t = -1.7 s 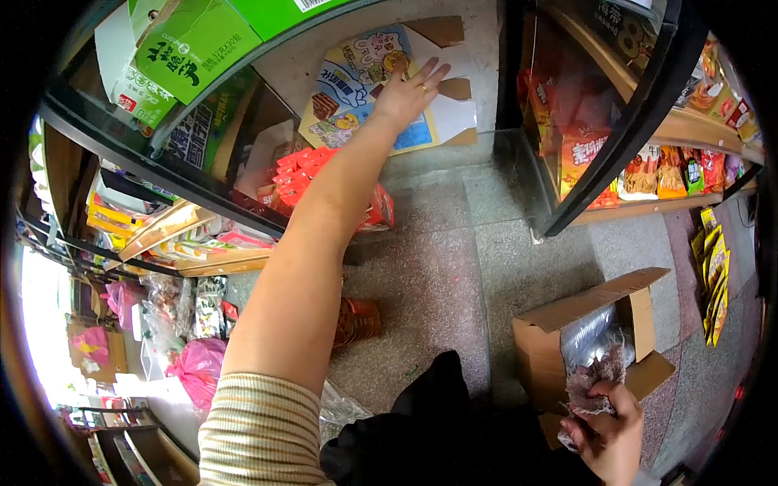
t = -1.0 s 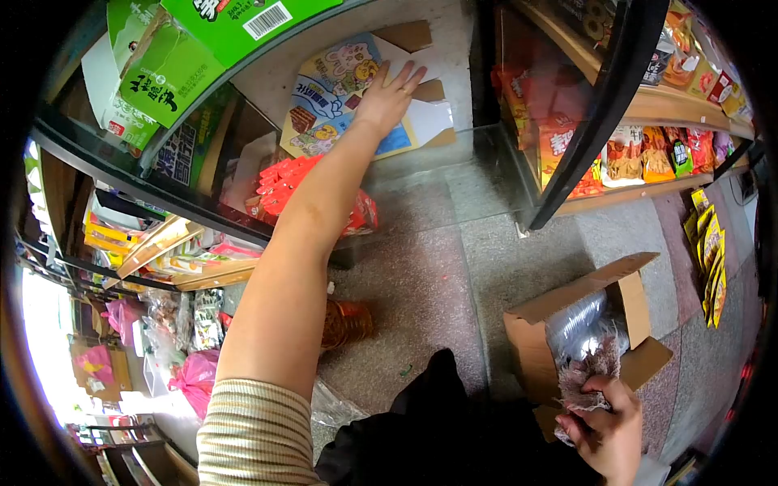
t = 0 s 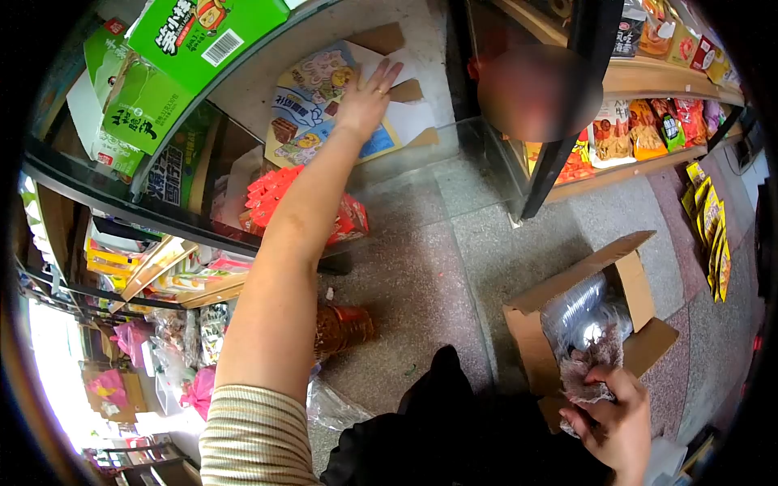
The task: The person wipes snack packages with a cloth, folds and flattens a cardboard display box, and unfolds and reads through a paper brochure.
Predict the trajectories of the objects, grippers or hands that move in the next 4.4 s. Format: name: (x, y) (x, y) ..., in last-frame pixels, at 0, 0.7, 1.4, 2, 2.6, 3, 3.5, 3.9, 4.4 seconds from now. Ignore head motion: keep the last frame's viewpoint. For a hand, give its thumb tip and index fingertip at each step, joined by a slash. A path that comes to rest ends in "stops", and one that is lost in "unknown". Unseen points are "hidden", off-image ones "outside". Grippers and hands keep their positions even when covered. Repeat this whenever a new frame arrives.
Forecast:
flattened yellow and blue cartoon display box: (334, 103) (417, 127) (420, 119) (478, 188) hidden hidden hidden hidden hidden
grey-pink wiping cloth: (588, 371) (585, 377) (585, 373) (624, 359) hidden hidden hidden hidden hidden
left hand: (378, 104)/(379, 97) (450, 190)/(506, 165) (438, 167)/(492, 88) (404, 305)/(472, 235) unknown
right hand: (565, 420)/(581, 404) (560, 424)/(576, 407) (572, 409)/(581, 394) (601, 367)/(625, 319) unknown

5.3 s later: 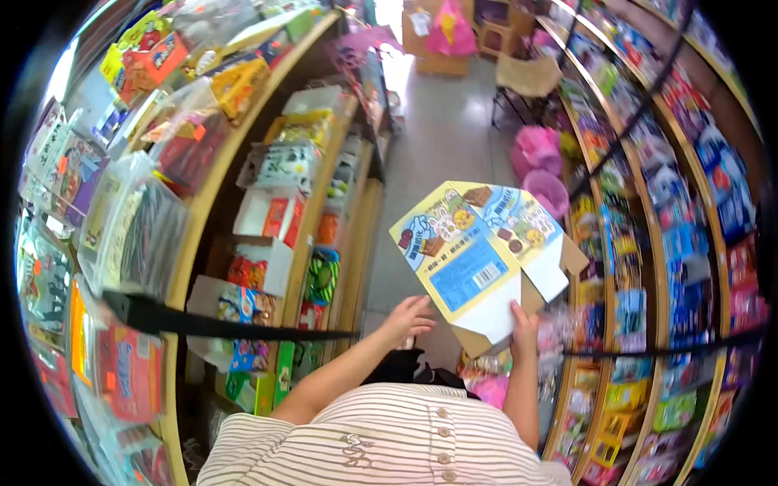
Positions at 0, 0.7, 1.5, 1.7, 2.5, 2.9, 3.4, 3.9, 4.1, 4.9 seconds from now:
flattened yellow and blue cartoon display box: (480, 258) (498, 122) (446, 56) (439, 44) (379, 13) (348, 6) (305, 34) (284, 35) (279, 25) (244, 37)
grey-pink wiping cloth: hidden hidden (503, 60) (490, 42) (382, 11) outside (347, 7) (322, 25) (307, 25) (258, 29)
left hand: (426, 300)/(425, 301) (489, 130)/(490, 135) (448, 60)/(448, 65) (442, 47)/(443, 53) (382, 14)/(379, 16) (348, 8)/(346, 11) (307, 32)/(307, 36) (286, 34)/(287, 36) (280, 25)/(281, 27) (246, 36)/(246, 39)
right hand: (515, 304)/(515, 296) (539, 148)/(537, 153) (506, 53)/(506, 52) (491, 36)/(492, 34) (390, 14)/(382, 10) outside (347, 7)/(347, 6) (321, 25)/(323, 25) (329, 25)/(332, 26) (258, 29)/(260, 28)

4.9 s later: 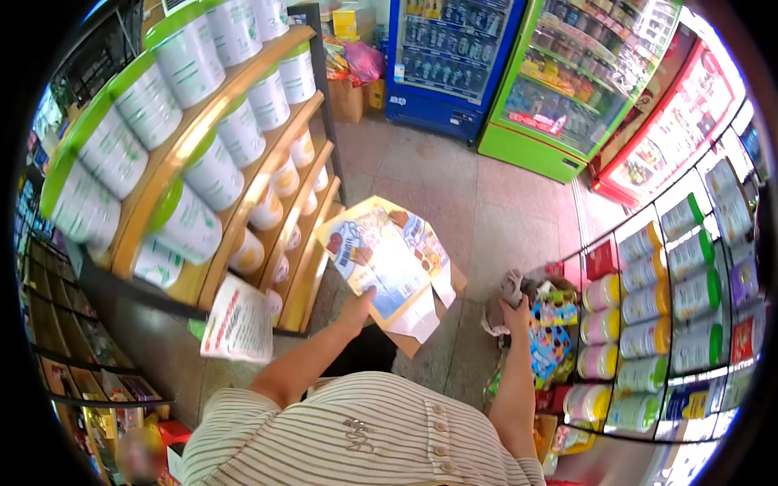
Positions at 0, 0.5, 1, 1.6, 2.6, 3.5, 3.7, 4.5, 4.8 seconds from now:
flattened yellow and blue cartoon display box: (391, 267) (415, 139) (401, 94) (326, 76) (253, 82) (210, 82) (206, 78) (189, 72) (203, 58)
grey-pink wiping cloth: (504, 298) (507, 204) (503, 152) (422, 88) (250, 14) (253, 33) (264, 48) (232, 66) hidden
left hand: (373, 288)/(375, 286) (408, 155)/(406, 156) (408, 104)/(405, 106) (341, 79)/(341, 82) (255, 82)/(254, 87) (216, 80)/(215, 84) (211, 76)/(210, 80) (189, 74)/(190, 76) (200, 63)/(202, 63)
right hand: (500, 302)/(520, 296) (500, 285)/(510, 288) (499, 148)/(505, 149) (419, 86)/(426, 83) (257, 15)/(253, 18) (258, 29)/(255, 30) (265, 47)/(263, 46) (233, 70)/(233, 66) (234, 51)/(238, 55)

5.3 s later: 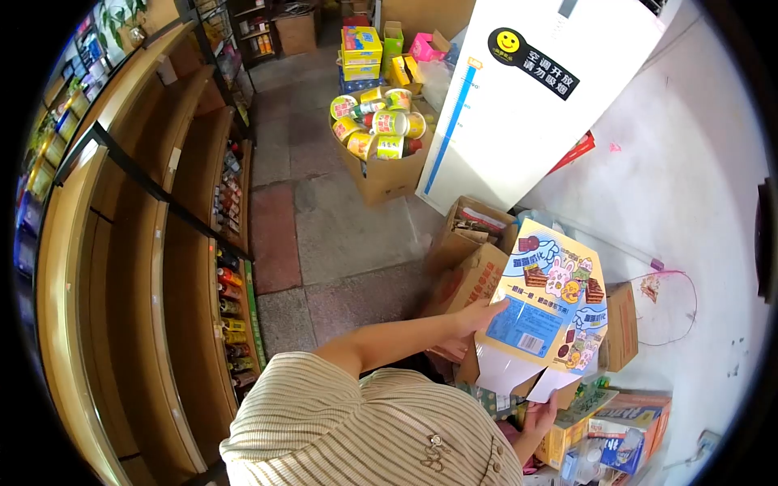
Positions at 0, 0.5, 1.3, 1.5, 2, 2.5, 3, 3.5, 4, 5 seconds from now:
flattened yellow and blue cartoon display box: (547, 306) (521, 301) (500, 315) (502, 323) (502, 346) (495, 342) (523, 311) (507, 289) stops
white folded brochure with red stripe: hidden hidden hidden hidden hidden hidden hidden (487, 209) (492, 215) (501, 185)
left hand: (507, 301)/(515, 312) (423, 289)/(423, 287) (342, 319)/(345, 313) (410, 326)/(407, 315) (439, 340)/(437, 331) (432, 342)/(437, 333) (460, 321)/(461, 313) (472, 216)/(471, 216) (476, 216)/(478, 213) (488, 172)/(492, 173)
right hand: (558, 394)/(555, 382) (524, 364)/(522, 359) (509, 361)/(507, 358) (503, 370)/(499, 367) (502, 395)/(491, 390) (492, 404)/(503, 395) (519, 385)/(532, 372) (526, 382)/(524, 386) (431, 415)/(425, 425) (417, 391)/(407, 394)

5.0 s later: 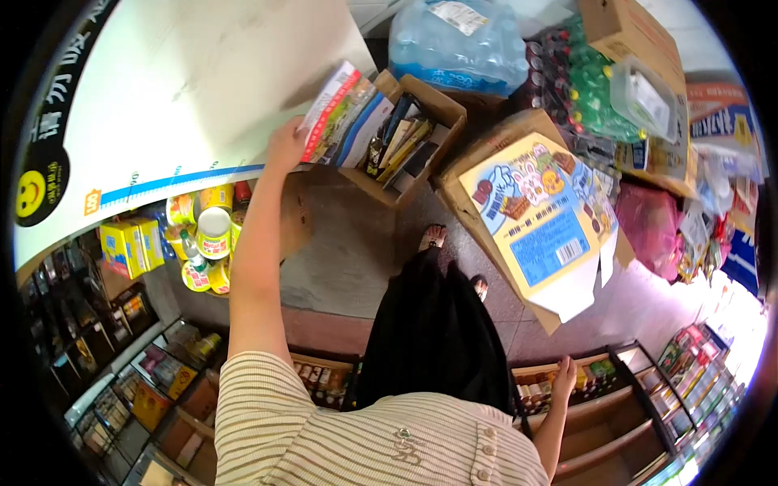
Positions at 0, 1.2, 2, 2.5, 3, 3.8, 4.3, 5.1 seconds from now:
white folded brochure with red stripe: (340, 115) (581, 402) (610, 439) (619, 438) (620, 404) (580, 425) (202, 281) (219, 141)
red promotional flyer: hidden hidden hidden (622, 420) (611, 389) (608, 303) (445, 201) (393, 140)
left hand: (308, 129)/(309, 119) (513, 426)/(530, 422) (603, 431)/(608, 419) (625, 421)/(627, 412) (650, 364)/(648, 353) outside (135, 284)/(135, 253) (155, 219)/(162, 214)
right hand: (566, 357)/(561, 357) (585, 390)/(599, 360) (588, 438)/(614, 409) (601, 440)/(607, 426) (602, 417)/(608, 407) (611, 345)/(615, 334) (486, 216)/(493, 205) (397, 155)/(405, 156)

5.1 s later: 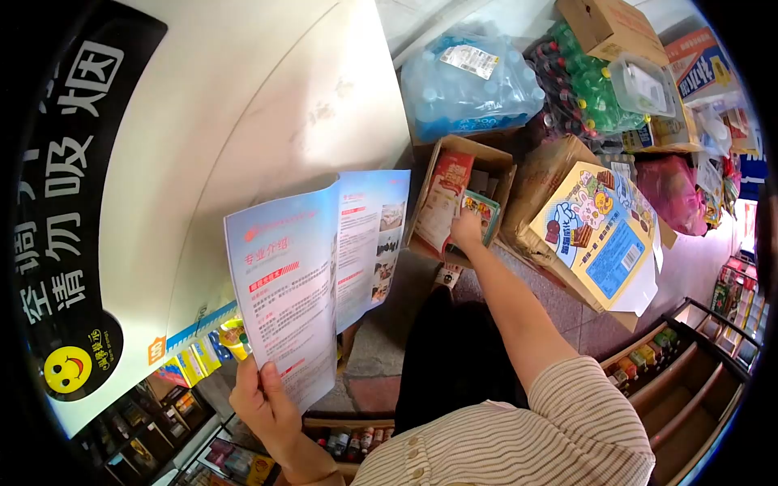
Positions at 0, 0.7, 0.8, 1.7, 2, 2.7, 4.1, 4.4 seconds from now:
white folded brochure with red stripe: (328, 267) (427, 303) (591, 281) (667, 433) (666, 439) (710, 366) hidden hidden
red promotional flyer: (442, 200) (500, 233) hidden hidden hidden hidden hidden hidden
left hand: (266, 365)/(267, 355) (401, 385)/(396, 355) (554, 400)/(555, 369) (662, 404)/(666, 391) (675, 400)/(678, 389) (718, 319)/(717, 313) unknown
right hand: (451, 214)/(458, 213) (518, 341)/(507, 245) (600, 409)/(592, 297) (675, 460)/(678, 453) (664, 469)/(668, 463) (689, 413)/(692, 408) (751, 301)/(751, 301) (748, 312)/(744, 320)

